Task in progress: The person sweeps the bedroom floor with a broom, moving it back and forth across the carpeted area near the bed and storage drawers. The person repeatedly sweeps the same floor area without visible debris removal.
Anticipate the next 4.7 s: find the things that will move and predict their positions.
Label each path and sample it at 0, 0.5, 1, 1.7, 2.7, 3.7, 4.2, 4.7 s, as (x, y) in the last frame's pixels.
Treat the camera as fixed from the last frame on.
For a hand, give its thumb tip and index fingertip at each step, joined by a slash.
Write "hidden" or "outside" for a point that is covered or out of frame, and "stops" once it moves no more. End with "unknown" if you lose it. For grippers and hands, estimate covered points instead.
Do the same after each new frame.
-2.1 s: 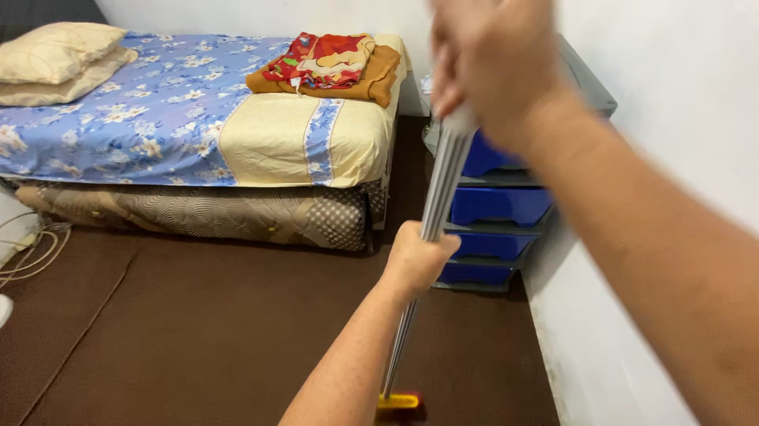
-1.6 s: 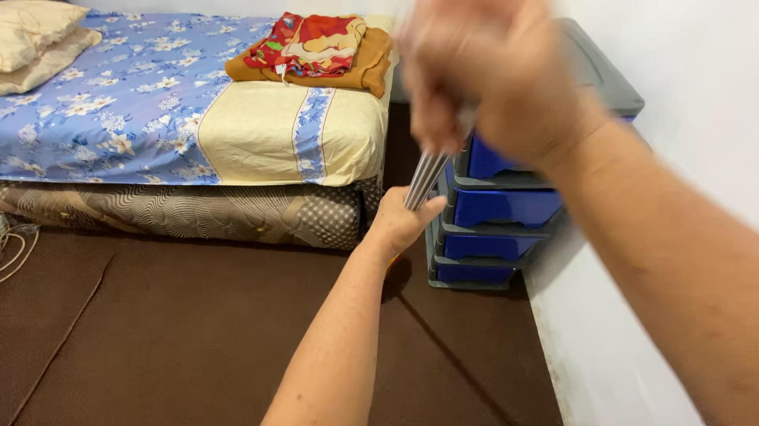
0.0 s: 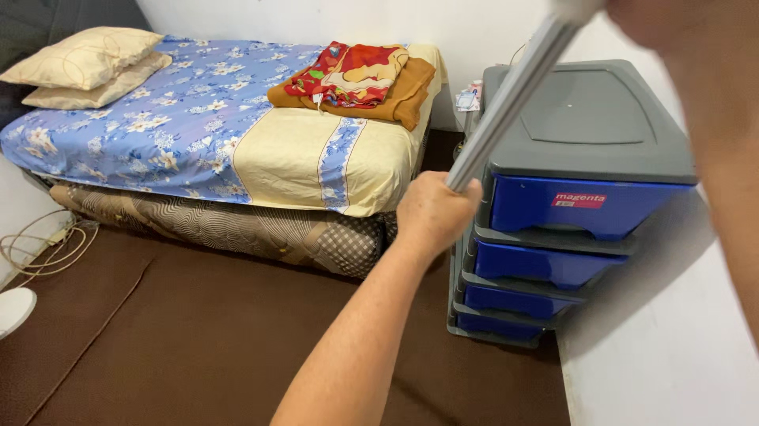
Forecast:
broom with striped grey handle and yellow-red head: (458, 181) (448, 224) (397, 143) (273, 120) (301, 126) (425, 152) (460, 170) (537, 167)
left hand: (474, 183)/(464, 200) (458, 234)/(450, 249) (424, 156)/(412, 165) (306, 142)/(300, 152) (336, 144)/(326, 156) (454, 171)/(448, 173) (477, 185)/(467, 198) (558, 182)/(529, 202)

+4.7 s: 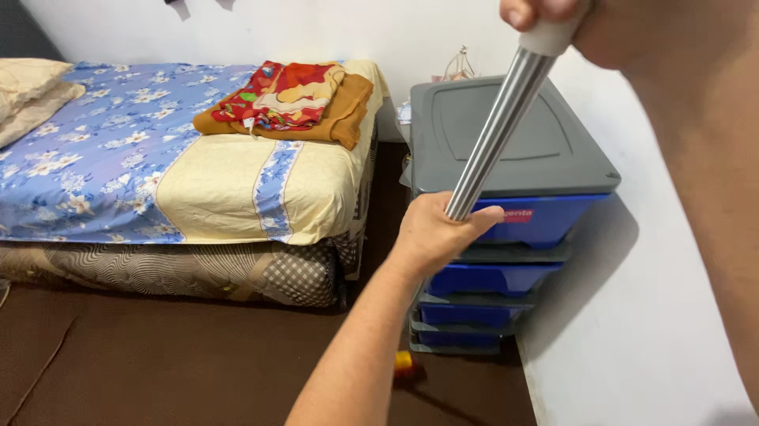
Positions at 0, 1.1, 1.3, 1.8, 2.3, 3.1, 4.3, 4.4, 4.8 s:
broom with striped grey handle and yellow-red head: (457, 211) (521, 365) outside outside outside outside hidden hidden hidden
left hand: (485, 218)/(460, 239) (551, 352)/(532, 366) (625, 417)/outside outside outside outside outside outside outside
right hand: outside/(530, 12) (480, 224)/(539, 291) (619, 200)/(684, 278) outside unknown

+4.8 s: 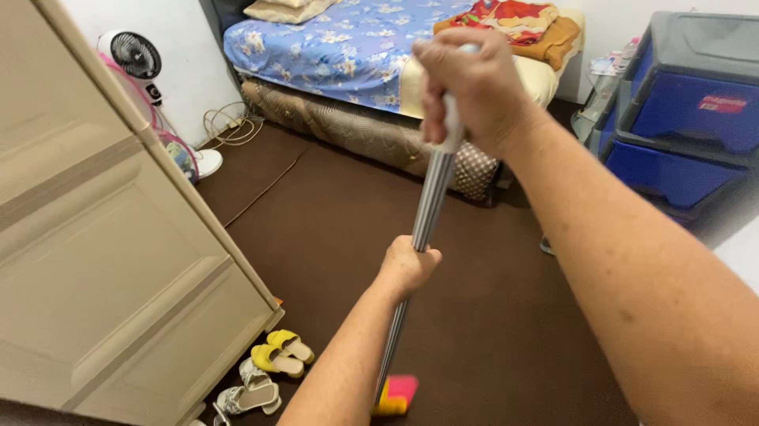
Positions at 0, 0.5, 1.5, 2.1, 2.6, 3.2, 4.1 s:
broom with striped grey handle and yellow-red head: (420, 243) (408, 214) (420, 171) (536, 130) (574, 71) (571, 63) (551, 44)
left hand: (433, 258)/(428, 266) (434, 219)/(421, 230) (446, 182)/(430, 191) (541, 148)/(528, 165) (577, 99)/(567, 108) (577, 88)/(569, 101) (564, 80)/(551, 85)
right hand: (420, 48)/(433, 87) outside/(450, 23) unknown

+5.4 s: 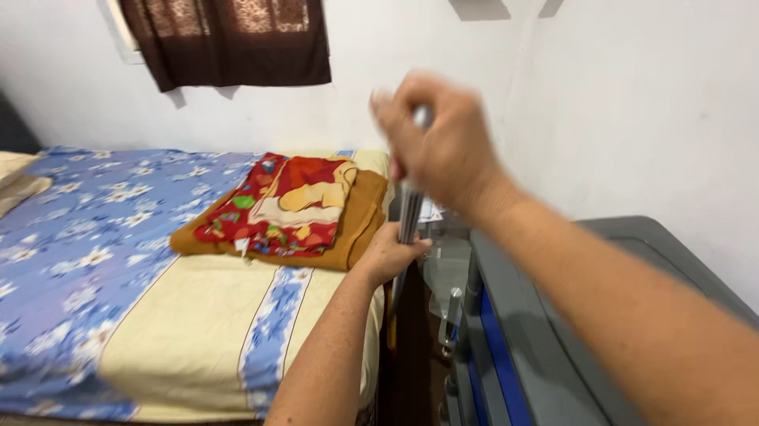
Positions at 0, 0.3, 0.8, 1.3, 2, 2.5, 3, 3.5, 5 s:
broom with striped grey handle and yellow-red head: (407, 235) (390, 216) (392, 161) (395, 159) (400, 136) (402, 135) (398, 175) (412, 200) (397, 252)
left hand: (429, 244)/(415, 249) (416, 235)/(408, 240) (417, 187)/(411, 192) (413, 184)/(407, 190) (415, 160)/(411, 165) (420, 158)/(416, 165) (421, 196)/(413, 204) (439, 222)/(433, 231) (432, 272)/(425, 280)
right hand: (377, 101)/(395, 138) (358, 115)/(369, 138) (373, 34)/(382, 60) (384, 50)/(390, 71) (388, 74)/(393, 90) (390, 36)/(398, 52) (378, 96)/(388, 115) (407, 49)/(415, 76) (395, 84)/(407, 112)

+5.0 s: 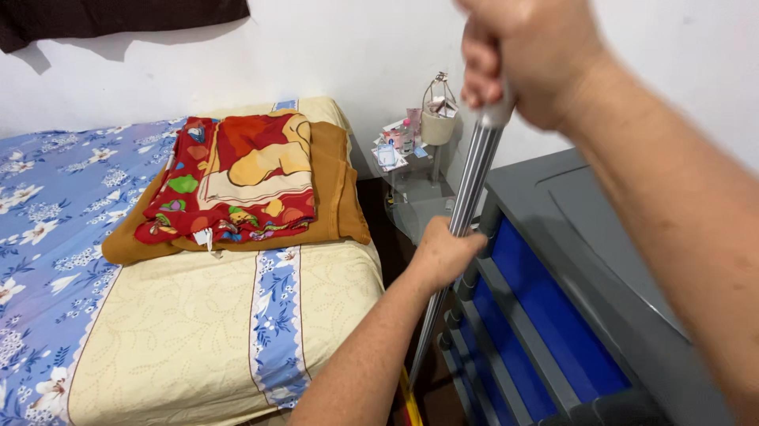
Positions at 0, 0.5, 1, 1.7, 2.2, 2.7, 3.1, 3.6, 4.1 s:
broom with striped grey handle and yellow-red head: (459, 228) (500, 277) (585, 326) outside outside outside outside outside outside
left hand: (478, 239)/(468, 248) (504, 266)/(493, 277) (623, 339)/(602, 356) outside (564, 422)/outside outside outside outside outside
right hand: (469, 10)/(493, 49) (516, 117)/(553, 171) unknown

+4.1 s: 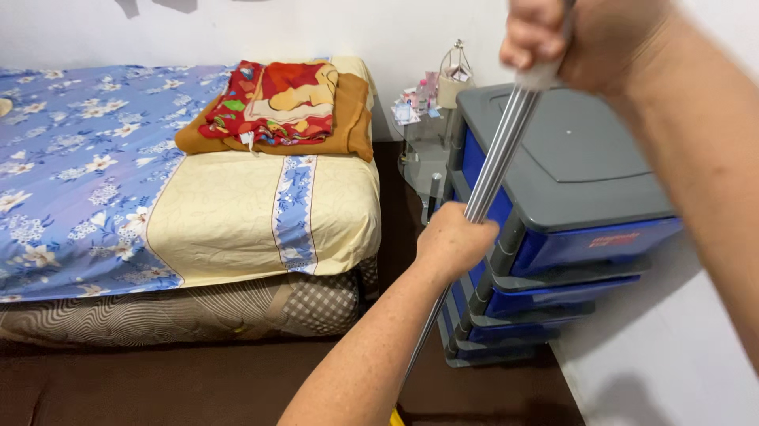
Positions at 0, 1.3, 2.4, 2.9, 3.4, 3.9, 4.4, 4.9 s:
broom with striped grey handle and yellow-red head: (476, 215) outside outside outside outside outside outside outside
left hand: (493, 227)/(482, 240) (652, 386)/(641, 399) outside outside outside outside (425, 393)/(407, 392) (420, 395)/(405, 396)

